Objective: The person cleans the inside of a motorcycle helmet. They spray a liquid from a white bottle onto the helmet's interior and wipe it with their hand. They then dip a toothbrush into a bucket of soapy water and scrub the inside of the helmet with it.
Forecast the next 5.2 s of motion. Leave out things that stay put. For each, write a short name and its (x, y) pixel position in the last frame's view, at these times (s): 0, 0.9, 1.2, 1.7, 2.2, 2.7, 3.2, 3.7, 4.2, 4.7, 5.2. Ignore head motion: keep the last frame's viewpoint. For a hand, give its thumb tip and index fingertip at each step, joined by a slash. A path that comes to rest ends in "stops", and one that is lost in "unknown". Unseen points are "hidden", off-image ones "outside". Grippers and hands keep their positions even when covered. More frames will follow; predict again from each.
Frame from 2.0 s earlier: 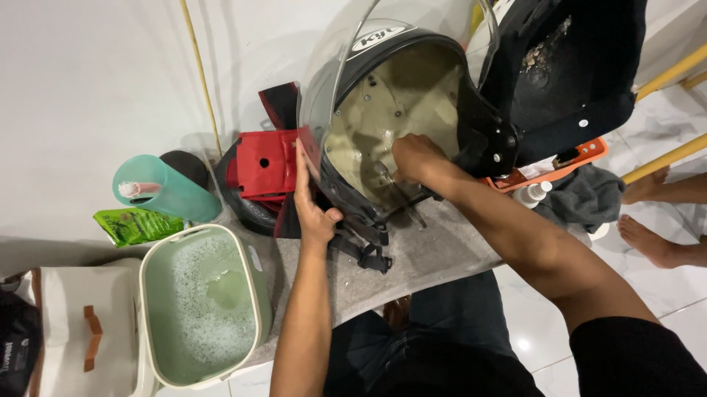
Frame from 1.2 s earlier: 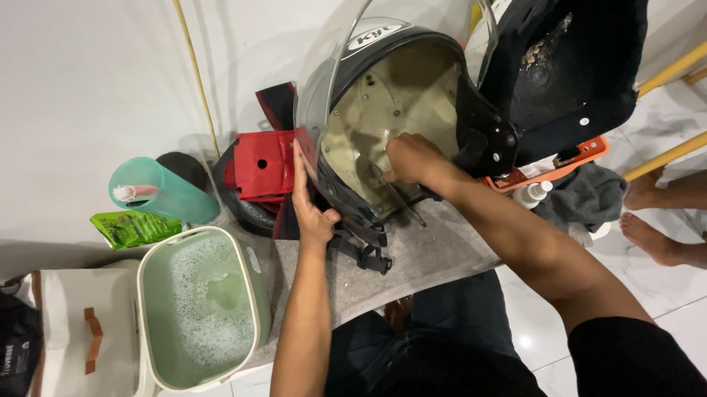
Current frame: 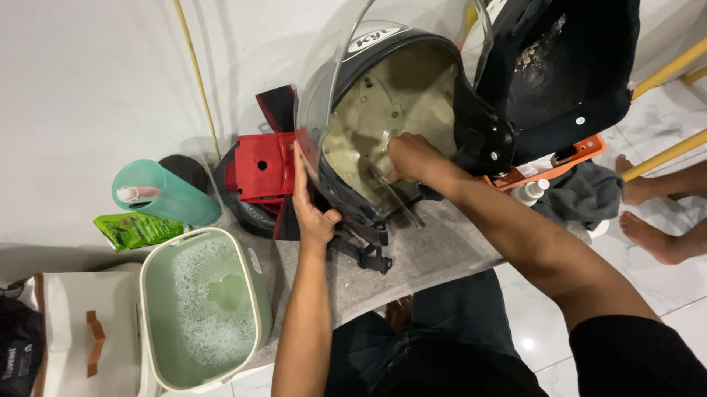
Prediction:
black KYT helmet with clear visor: (398, 120) (396, 121) (397, 121) (397, 122) (399, 120) (399, 120) (395, 121) (389, 129) (387, 131) (389, 130) (390, 125)
left hand: (338, 222)/(292, 148) (337, 223)/(290, 148) (337, 222)/(290, 148) (338, 221)/(291, 147) (340, 222)/(292, 148) (341, 220)/(293, 148) (339, 224)/(291, 149) (330, 230)/(287, 153) (328, 233)/(286, 155) (332, 230)/(285, 151) (336, 233)/(288, 152)
right hand: (389, 177)/(400, 168) (402, 173)/(407, 176) (395, 175)/(403, 169) (397, 172)/(404, 169) (398, 175)/(405, 170) (398, 166)/(401, 167) (423, 210)/(432, 204) (437, 213)/(439, 215) (401, 178)/(405, 182) (383, 175)/(395, 171) (389, 171)/(399, 168)

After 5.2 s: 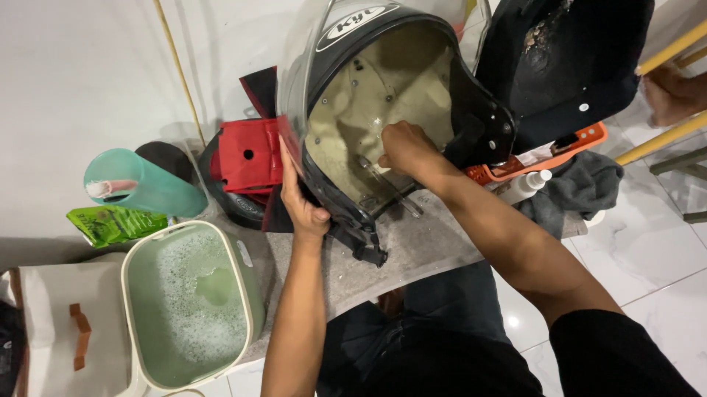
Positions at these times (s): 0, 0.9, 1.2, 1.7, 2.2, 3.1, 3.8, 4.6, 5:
left hand: (331, 229)/(277, 141) (330, 226)/(279, 141) (330, 226)/(279, 142) (331, 227)/(280, 144) (333, 226)/(282, 143) (334, 227)/(282, 144) (331, 225)/(281, 144) (312, 207)/(277, 143) (315, 210)/(278, 145)
right hand: (384, 160)/(394, 156) (380, 163)/(395, 151) (383, 162)/(397, 150) (385, 159)/(397, 147) (387, 158)/(400, 148) (393, 165)/(391, 160) (394, 174)/(397, 174) (401, 182)/(389, 168) (405, 170)/(403, 171)

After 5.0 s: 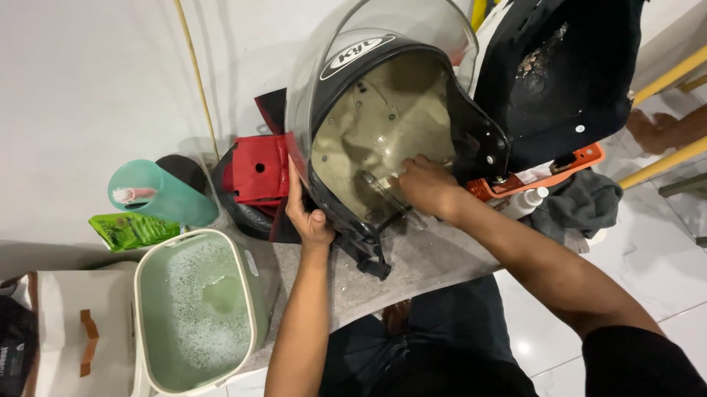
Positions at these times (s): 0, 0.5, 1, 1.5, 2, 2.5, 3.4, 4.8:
white spray bottle: (523, 203) (523, 203) (523, 203) (523, 203) (523, 203) (523, 203) (480, 268) (442, 281)
right hand: (408, 184)/(406, 185) (404, 200)/(411, 202) (407, 195)/(419, 198) (447, 234)/(447, 235) (416, 234)/(413, 205) (451, 259)/(479, 252) (465, 274)/(468, 263) (441, 251)/(431, 288)

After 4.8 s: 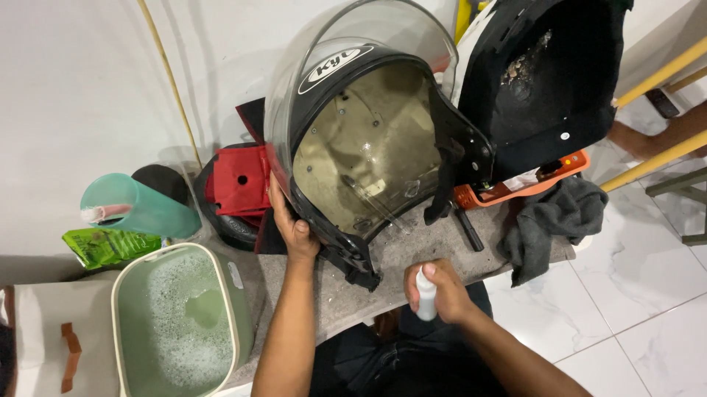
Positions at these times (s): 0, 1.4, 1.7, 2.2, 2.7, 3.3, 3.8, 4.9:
black KYT helmet with clear visor: (372, 144) (383, 144) (381, 150) (327, 170) (262, 215) (225, 226) (235, 222) (228, 231)
clear toothbrush: (373, 202) (373, 202) (373, 202) (408, 207) (176, 321) (174, 308) (172, 313) (200, 312)
white spray bottle: (426, 293) (499, 217) stops
left hand: (301, 228)/(270, 169) (299, 230)/(272, 172) (299, 227)/(270, 169) (299, 228)/(269, 169) (303, 228)/(264, 171) (302, 227)/(260, 170) (301, 228)/(261, 170) (89, 269)/(40, 278)
right hand: (424, 265)/(414, 301) (490, 224)/(533, 193) (428, 267)/(430, 247) (432, 246)/(425, 211) (201, 324)/(193, 318) (194, 309)/(193, 306) (210, 310)/(190, 303) (221, 313)/(204, 311)

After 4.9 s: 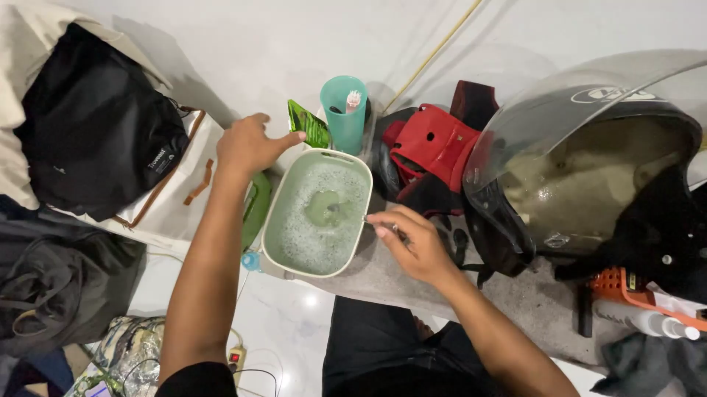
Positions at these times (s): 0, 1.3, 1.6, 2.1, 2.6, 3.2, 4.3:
clear toothbrush: (359, 216) (382, 242) stops
green soap sachet: (308, 125) (310, 248) (302, 249) (302, 245) (302, 251) (288, 221) (300, 198)
left hand: (304, 136)/(265, 122) (299, 214)/(292, 216) (305, 236)/(285, 234) (315, 274)/(295, 268) (321, 273)/(307, 273) (277, 241)/(277, 257) (311, 191)/(270, 215)
right hand: (378, 227)/(367, 218) (292, 300)/(295, 268) (286, 285)/(295, 289) (300, 270)/(310, 289) (293, 281)/(314, 295) (395, 340)/(366, 334) (437, 313)/(419, 301)

